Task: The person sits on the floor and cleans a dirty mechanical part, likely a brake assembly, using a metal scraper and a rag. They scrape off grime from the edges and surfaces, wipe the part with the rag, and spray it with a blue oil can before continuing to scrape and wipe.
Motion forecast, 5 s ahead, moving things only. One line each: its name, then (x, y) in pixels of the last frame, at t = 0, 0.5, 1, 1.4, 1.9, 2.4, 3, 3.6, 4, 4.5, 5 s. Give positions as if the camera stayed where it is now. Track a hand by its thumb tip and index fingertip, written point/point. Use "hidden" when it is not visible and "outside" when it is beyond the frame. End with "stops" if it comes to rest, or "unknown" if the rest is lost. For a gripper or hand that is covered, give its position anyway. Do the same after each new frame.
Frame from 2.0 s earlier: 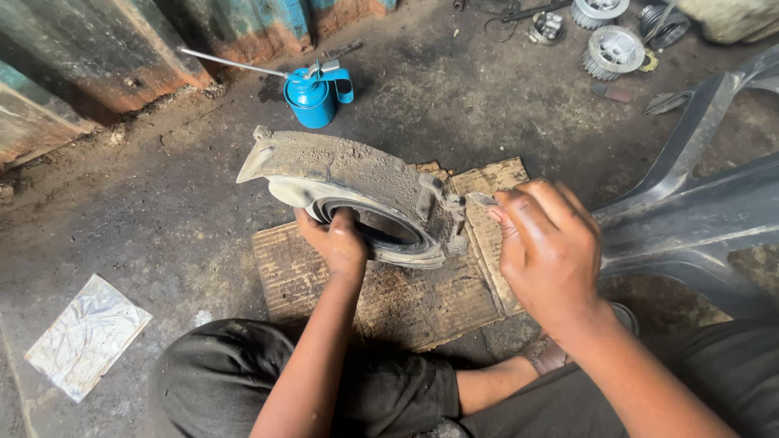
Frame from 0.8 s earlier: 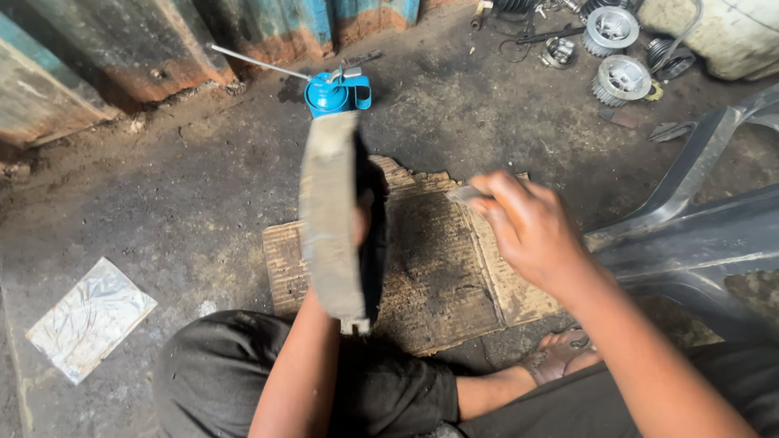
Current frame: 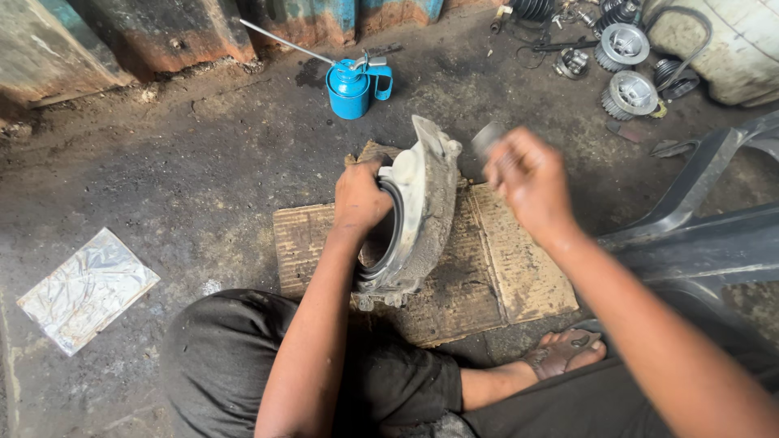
grimy ring-shaped housing cover: (405, 219) (405, 219) (405, 214) (409, 215) (405, 216) (404, 208) (396, 190) (405, 190) (406, 187) (410, 215) (413, 214)
flat metal scraper: (497, 148) (523, 146) (508, 171) (490, 192) (506, 186) (514, 166) (451, 235) (464, 225) (474, 230) (473, 225) (491, 208)
left hand: (378, 188)/(386, 161) (385, 188)/(386, 174) (376, 191)/(381, 171) (386, 188)/(387, 171) (383, 189)/(385, 171) (381, 186)/(382, 167) (367, 171)/(358, 151) (372, 173)/(366, 151) (367, 170)/(364, 143) (377, 185)/(386, 151) (382, 182)/(386, 148)
right hand: (490, 152)/(488, 166) (519, 148)/(513, 167) (505, 171)/(503, 191) (492, 202)/(487, 204) (496, 196)/(497, 201) (516, 194)/(507, 165) (451, 250)/(450, 229) (447, 225)/(446, 206) (455, 235)/(451, 212) (457, 226)/(454, 199) (472, 213)/(470, 188)

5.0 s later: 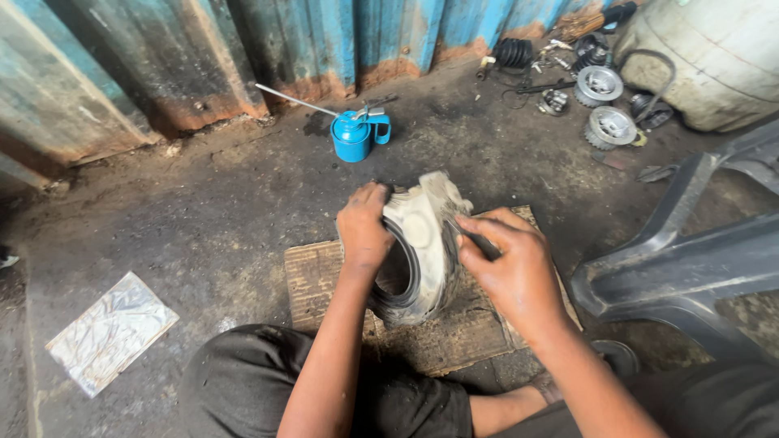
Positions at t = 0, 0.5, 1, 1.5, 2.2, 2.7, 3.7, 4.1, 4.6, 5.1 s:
grimy ring-shaped housing cover: (411, 249) (406, 245) (412, 247) (415, 250) (414, 247) (375, 213) (412, 225) (404, 217) (396, 217) (413, 235)
flat metal scraper: (478, 241) (481, 249) (498, 256) (518, 231) (503, 255) (482, 332) (482, 272) (480, 278) (464, 257) (475, 256)
left hand: (380, 220)/(383, 189) (375, 208)/(379, 178) (392, 209)/(400, 186) (391, 208)/(397, 187) (395, 214)/(399, 184) (341, 180)/(329, 166) (371, 200)/(370, 177) (364, 192)/(353, 170) (366, 190)/(361, 174) (376, 203)/(378, 177)
right hand: (462, 247)/(458, 224) (468, 253)/(463, 230) (480, 262)/(479, 235) (502, 243)/(505, 218) (487, 251)/(487, 227) (482, 296)/(471, 297) (462, 272)/(464, 243) (457, 283)/(460, 257) (452, 263)/(455, 238) (452, 255)/(455, 229)

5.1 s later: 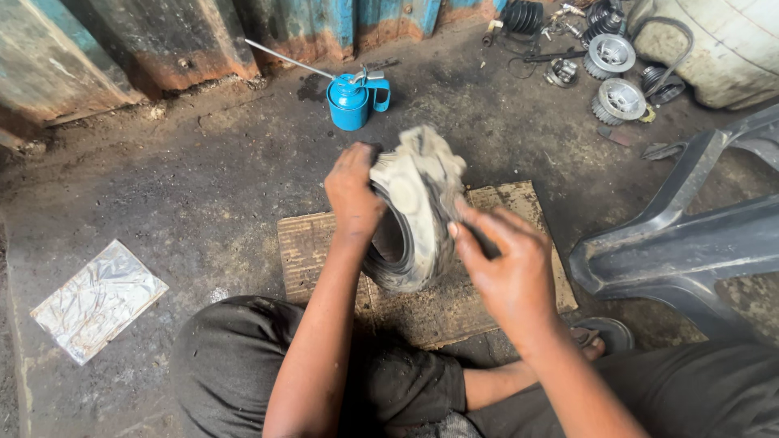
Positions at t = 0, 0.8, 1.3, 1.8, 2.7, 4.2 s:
grimy ring-shaped housing cover: (410, 212) (403, 197) (426, 215) (418, 223) (426, 224) (412, 229)
flat metal scraper: (476, 234) (468, 265) (486, 244) (474, 235) (495, 225) (499, 186)
left hand: (372, 177)/(374, 148) (359, 173)/(358, 146) (384, 191)/(386, 162) (382, 195)/(378, 164) (390, 192)/(390, 161) (396, 178)/(387, 154)
right hand: (452, 232)/(455, 205) (447, 266)/(459, 259) (465, 242)/(476, 228) (455, 236)/(462, 219) (479, 228)/(484, 214) (510, 189)/(503, 178)

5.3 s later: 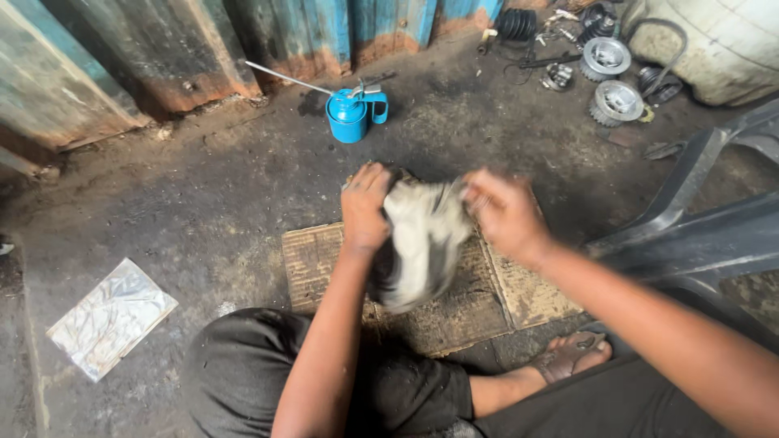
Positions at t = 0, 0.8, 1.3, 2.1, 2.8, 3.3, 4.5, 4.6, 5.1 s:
grimy ring-shaped housing cover: (417, 241) (402, 184) (371, 161) (379, 222) (392, 220) (431, 205) (409, 245) (408, 244) (417, 247)
flat metal scraper: (467, 191) (593, 205) (619, 199) (582, 220) (532, 246) (528, 247) (547, 263) (546, 264) (546, 288)
grey cloth rag: (460, 431) (460, 431) (460, 431) (460, 431) (460, 431) (460, 431) (460, 431) (460, 431) outside
left hand: (384, 201)/(387, 172) (363, 181)/(338, 162) (326, 193)/(318, 184) (321, 198)/(333, 212) (340, 189)/(341, 221) (401, 205)/(380, 234) (375, 205)/(356, 221) (378, 202)/(357, 215) (376, 197)/(373, 208)
right hand: (490, 174)/(478, 178) (595, 196)/(591, 209) (623, 196)/(621, 209) (584, 218)/(593, 219) (536, 248)/(535, 237) (535, 248)/(535, 238) (525, 265)/(522, 247) (525, 269)/(521, 248) outside

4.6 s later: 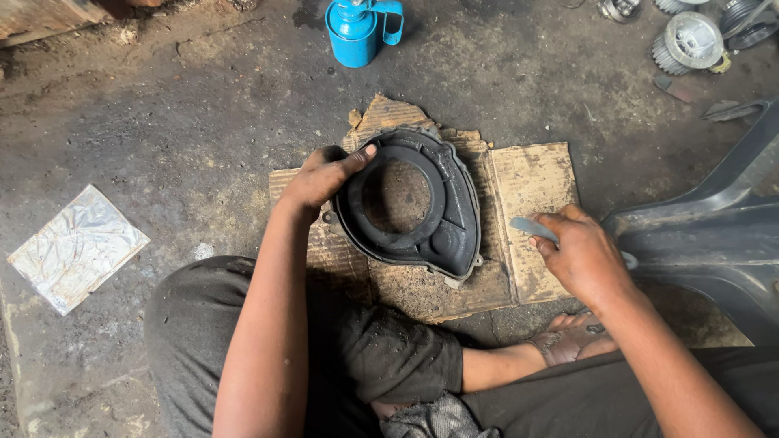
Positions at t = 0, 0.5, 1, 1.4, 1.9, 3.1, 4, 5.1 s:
grimy ring-shaped housing cover: (405, 202) (415, 209) (412, 210) (402, 203) (424, 212) (431, 223) (404, 224) (288, 116)
flat metal scraper: (564, 240) (559, 264) stops
grey cloth rag: (435, 419) (403, 421) (479, 399) (450, 317) (432, 338) (430, 360) (440, 358) (410, 329)
blue oil can with long spout: (355, 34) (355, 34) (355, 34) (355, 34) (355, 34) (355, 34) (355, 34) (475, 84)
left hand: (372, 151)/(349, 162) (369, 145)/(368, 156) (367, 143)/(360, 153) (362, 131)/(350, 146) (379, 148)/(363, 157) (383, 153)/(369, 166) (370, 179)/(350, 172) (222, 110)/(211, 87)
right hand: (539, 244)/(538, 219) (439, 436)/(423, 424) (460, 340)/(487, 332) (456, 143)/(457, 148) (391, 211)/(398, 206) (377, 219)/(374, 206) (395, 331)/(395, 327) (536, 32)/(522, 40)

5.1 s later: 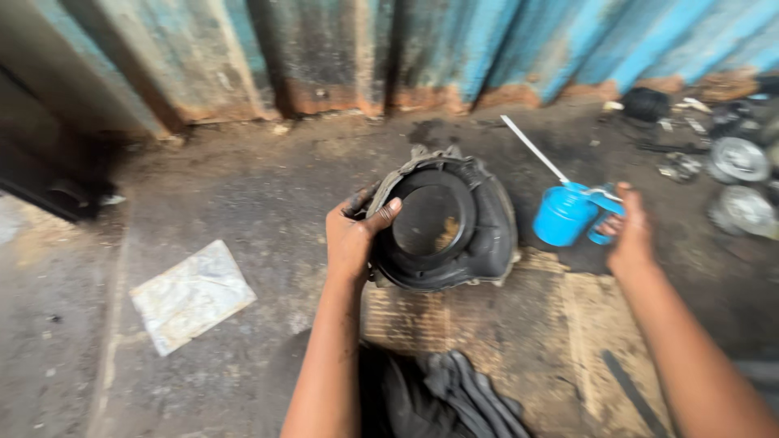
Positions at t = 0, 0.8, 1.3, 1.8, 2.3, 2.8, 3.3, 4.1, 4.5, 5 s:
grimy ring-shaped housing cover: (443, 219) (506, 230) (509, 233) (517, 263) (508, 262) (509, 257) (503, 258) (507, 242) (502, 229) (538, 281)
flat metal scraper: (635, 394) (635, 394) (632, 398) (602, 351) (600, 362) (600, 362) (600, 362) (587, 360) (605, 324) (653, 322)
blue oil can with long spout: (567, 214) (628, 282) (635, 282) (635, 282) (639, 281) (411, 222) hidden hidden hidden hidden
left hand: (399, 205)/(386, 184) (490, 286)/(481, 250) (494, 286)/(489, 260) (510, 334)/(532, 287) (500, 337)/(521, 291) (500, 334)/(509, 290) (492, 331)/(505, 297) (492, 271)/(505, 268) (500, 241)/(520, 244) (564, 279)/(526, 309)
right hand: (631, 188)/(615, 190) (687, 293)/(665, 300) (627, 392)/(635, 374) (595, 359)/(609, 355) (661, 293)/(679, 299) (452, 284)/(445, 258) (246, 371)/(229, 362) (598, 384)/(607, 370) (611, 355)/(604, 344) (638, 327)/(651, 357)

